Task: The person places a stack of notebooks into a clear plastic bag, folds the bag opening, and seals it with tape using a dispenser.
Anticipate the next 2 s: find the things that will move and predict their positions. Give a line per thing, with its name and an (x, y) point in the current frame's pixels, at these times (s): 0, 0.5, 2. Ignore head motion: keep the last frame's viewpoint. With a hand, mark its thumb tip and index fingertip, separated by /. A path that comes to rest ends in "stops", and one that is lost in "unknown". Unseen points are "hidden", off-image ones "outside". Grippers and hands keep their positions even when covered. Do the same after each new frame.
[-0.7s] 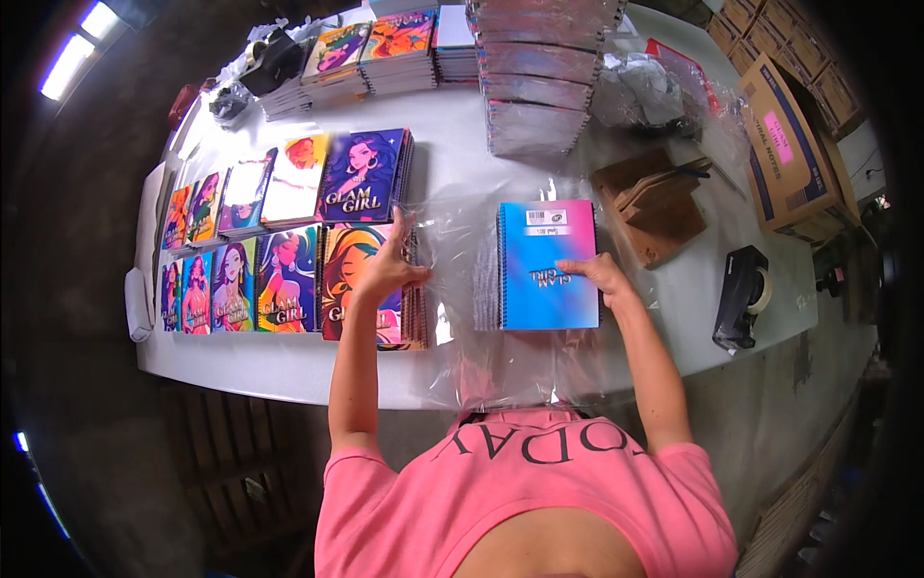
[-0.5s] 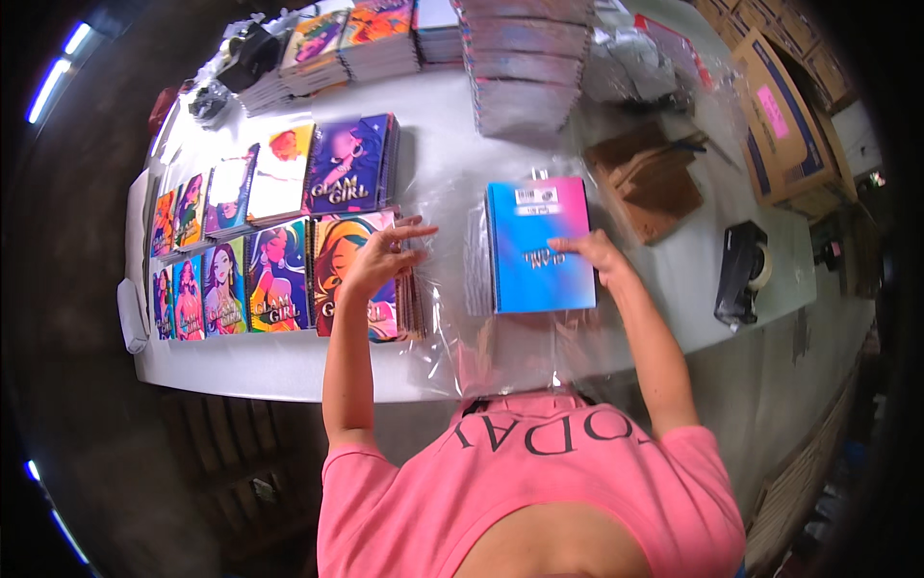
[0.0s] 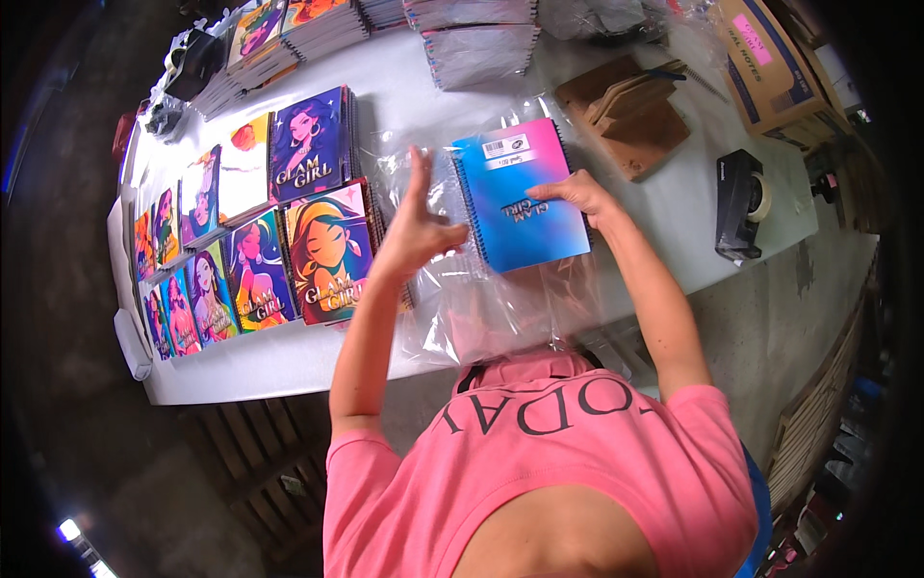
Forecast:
clear plastic bag: (488, 253) (506, 243) (505, 234)
left hand: (460, 229)/(403, 147) (554, 224)/(476, 147) (504, 252)/(509, 179)
right hand: (531, 193)/(532, 190) (530, 188)/(543, 188) (530, 203)/(576, 167)

